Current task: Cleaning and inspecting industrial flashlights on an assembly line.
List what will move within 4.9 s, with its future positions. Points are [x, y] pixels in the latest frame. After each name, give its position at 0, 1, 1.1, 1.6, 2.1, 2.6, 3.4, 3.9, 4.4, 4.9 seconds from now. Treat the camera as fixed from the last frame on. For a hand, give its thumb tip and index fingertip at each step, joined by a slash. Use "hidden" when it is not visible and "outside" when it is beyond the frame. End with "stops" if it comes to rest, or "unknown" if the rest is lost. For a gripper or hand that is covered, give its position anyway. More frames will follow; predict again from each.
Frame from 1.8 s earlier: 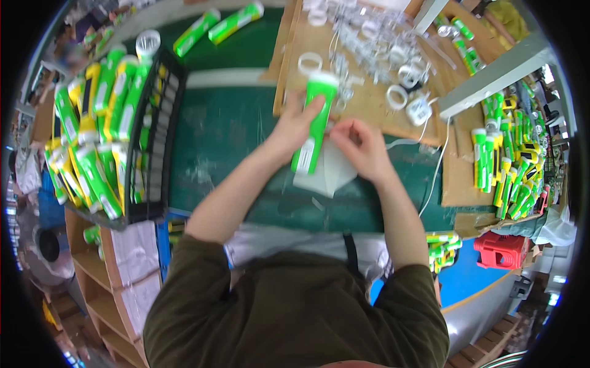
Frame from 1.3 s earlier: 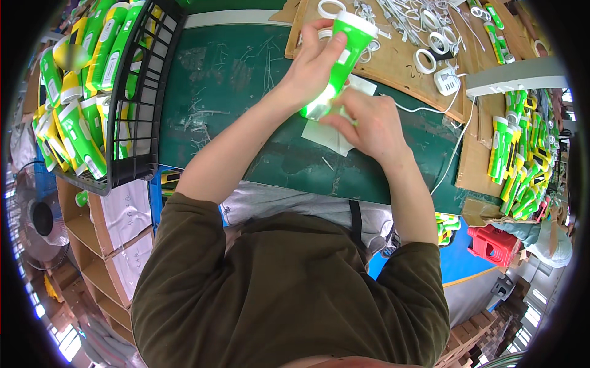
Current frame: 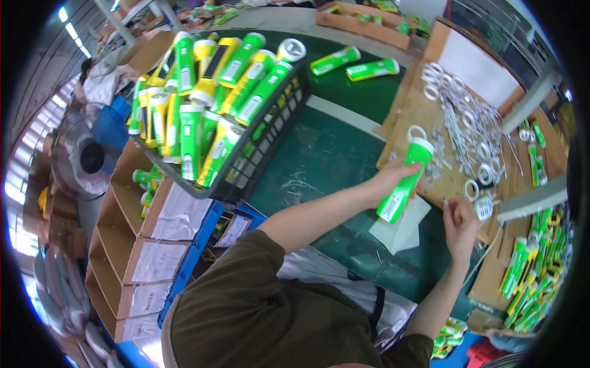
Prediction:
green and yellow flashlight: [405, 181] [408, 198] [407, 197] [406, 204] [406, 203] [405, 193] [413, 163] [427, 169] [419, 204] [423, 200]
white charging cable: [478, 226] [469, 208] [468, 211] [467, 220] [468, 219] [467, 214] [457, 215] stops
thin metal pick tool: hidden [454, 213] [455, 211] hidden hidden hidden [438, 207] [447, 205] hidden hidden
left hand: [418, 163]/[419, 170] [409, 158]/[424, 190] [409, 160]/[423, 190] [418, 182]/[419, 186] [423, 190]/[418, 185] [417, 171]/[416, 171] [414, 120]/[427, 145] [426, 123]/[444, 139] [437, 167]/[434, 166] [441, 170]/[437, 172]
right hand: [447, 208]/[457, 219] [430, 200]/[448, 220] [428, 200]/[448, 220] [430, 208]/[448, 224] [427, 210]/[448, 222] [429, 199]/[444, 219] [408, 201]/[428, 213] [419, 199]/[435, 211] outside outside

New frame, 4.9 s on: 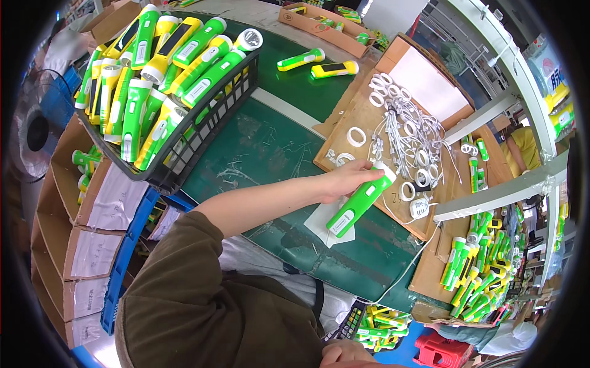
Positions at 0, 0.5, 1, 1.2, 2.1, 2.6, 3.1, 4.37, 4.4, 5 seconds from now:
green and yellow flashlight: [361, 200] [362, 204] [391, 239] [413, 253] [447, 258] stops
green and yellow flashlight: [335, 70] [335, 70] [335, 70] [335, 70] [330, 92] [336, 196] [329, 191] [340, 185] [341, 186] [349, 178]
white charging cable: [394, 215] [394, 215] [394, 215] [394, 215] [394, 215] [394, 215] [394, 215] [394, 215] [394, 215] [401, 206]
thin metal pick tool: hidden hidden [405, 275] hidden hidden [400, 192] [388, 191] hidden hidden hidden
left hand: [382, 173]/[377, 175] [382, 172]/[379, 178] [403, 200]/[415, 202] [397, 176]/[402, 159] [326, 104]/[335, 114] [349, 183]/[353, 195] [343, 173]/[345, 186] [344, 165]/[350, 172] [346, 166]/[351, 174] [346, 156]/[359, 166]
right hand: [368, 363]/[358, 362] [373, 361]/[359, 359] [382, 261]/[394, 274] [403, 271]/[412, 283] [443, 245]/[441, 255] [396, 187]/[387, 180] [380, 192]/[381, 179] [336, 197]/[356, 208] [337, 199]/[359, 212] [388, 188]/[396, 209]

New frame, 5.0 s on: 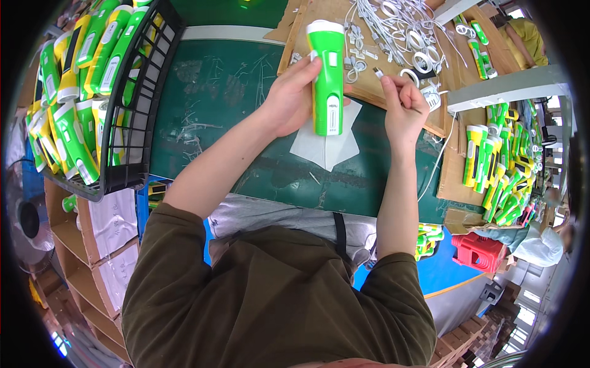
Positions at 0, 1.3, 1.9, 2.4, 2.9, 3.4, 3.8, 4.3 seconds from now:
green and yellow flashlight: [327, 79] [320, 102] [297, 76] [336, 136] [326, 130] [294, 70] [296, 67] [342, 57]
white charging cable: [406, 99] [431, 117] [429, 123] [411, 117] stops
thin metal pick tool: hidden hidden hidden [406, 100] [398, 107] [388, 110] [380, 112] [397, 106]
left hand: [311, 54]/[335, 62] [329, 77]/[331, 76] [302, 50]/[308, 54] [353, 109]/[357, 129] [352, 118]/[351, 118] [279, 32]/[319, 52] [288, 33]/[313, 49] [311, 38]/[329, 34]
right hand: [382, 79]/[400, 105] [359, 101]/[385, 119] [368, 95]/[390, 113] [364, 99]/[388, 111] [357, 97]/[375, 113] [351, 91]/[370, 115] [340, 95]/[352, 117] [358, 91]/[375, 110]

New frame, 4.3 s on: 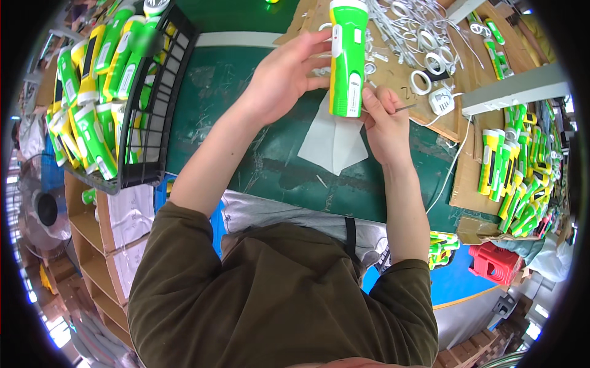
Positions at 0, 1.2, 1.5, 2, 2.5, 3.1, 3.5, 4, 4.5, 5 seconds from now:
green and yellow flashlight: [348, 59] [493, 150] [479, 142] [491, 121] [481, 101] stops
green and yellow flashlight: outside outside outside [362, 22] [310, 61] [314, 90] [321, 89] [316, 88] [302, 77] [296, 77]
thin metal pick tool: [404, 108] hidden hidden hidden hidden hidden hidden [351, 124] [348, 126] hidden
left hand: [311, 42]/[333, 37] [264, 0]/outside outside [296, 45]/[320, 35] [305, 51]/[323, 62] [315, 65]/[329, 88] [327, 65]/[336, 78] [328, 71]/[335, 70] [306, 54]/[323, 52] [287, 52]/[318, 64]
right hand: [363, 92]/[382, 112] [471, 174]/[475, 185] [467, 163]/[471, 172] [478, 124]/[482, 130] [495, 133]/[488, 133] [353, 100]/[358, 87] [347, 106]/[346, 100] [335, 121]/[341, 119] [316, 144]/[326, 123] [305, 146]/[321, 133]

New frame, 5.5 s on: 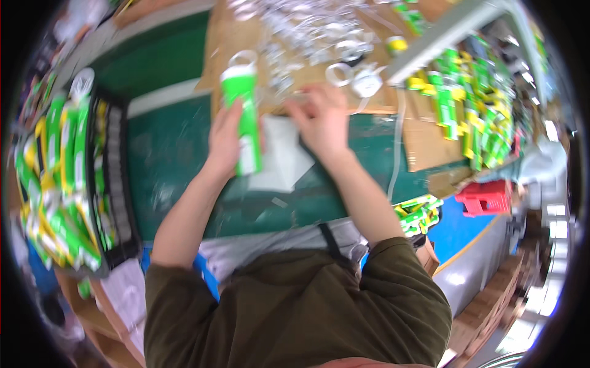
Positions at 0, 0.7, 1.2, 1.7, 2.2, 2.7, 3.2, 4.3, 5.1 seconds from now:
green and yellow flashlight: [242, 120] [249, 130] [255, 139] [254, 140] [243, 139] [265, 156] [258, 179] [257, 182] [264, 167]
white charging cable: [355, 111] [335, 100] [344, 107] [341, 104] [328, 102] [332, 117] stops
thin metal pick tool: hidden [316, 100] [310, 100] [310, 100] [326, 94] [315, 92] [277, 107] [307, 123] [306, 104]
left hand: [236, 101]/[251, 113] [225, 97]/[263, 108] [238, 109]/[265, 123] [236, 109]/[263, 122] [223, 101]/[271, 109] [271, 134]/[284, 142] [274, 169]/[269, 151] [293, 177]/[294, 162] [286, 163]/[274, 136]
right hand: [286, 107]/[304, 103] [280, 114]/[313, 120] [284, 124]/[317, 125] [278, 122]/[305, 128] [297, 100]/[318, 114] [280, 120]/[314, 119] [252, 143]/[278, 134] [279, 159]/[310, 136] [267, 128]/[298, 129]

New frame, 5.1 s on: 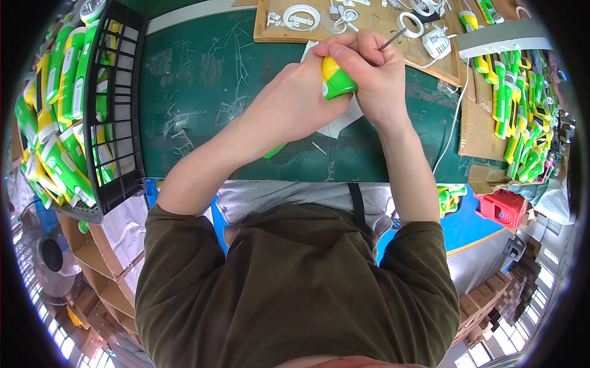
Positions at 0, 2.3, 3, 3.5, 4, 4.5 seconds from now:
green and yellow flashlight: [318, 99] [312, 79] [306, 76] [308, 74] [297, 71] [268, 51]
white tissue: [341, 120] [341, 120] [341, 120] [341, 120] [341, 120] [318, 89]
left hand: [346, 101]/[336, 66] [303, 51]/[335, 46] [276, 50]/[326, 37] [251, 39]/[324, 32] [240, 21]/[314, 22] outside/[294, 19]

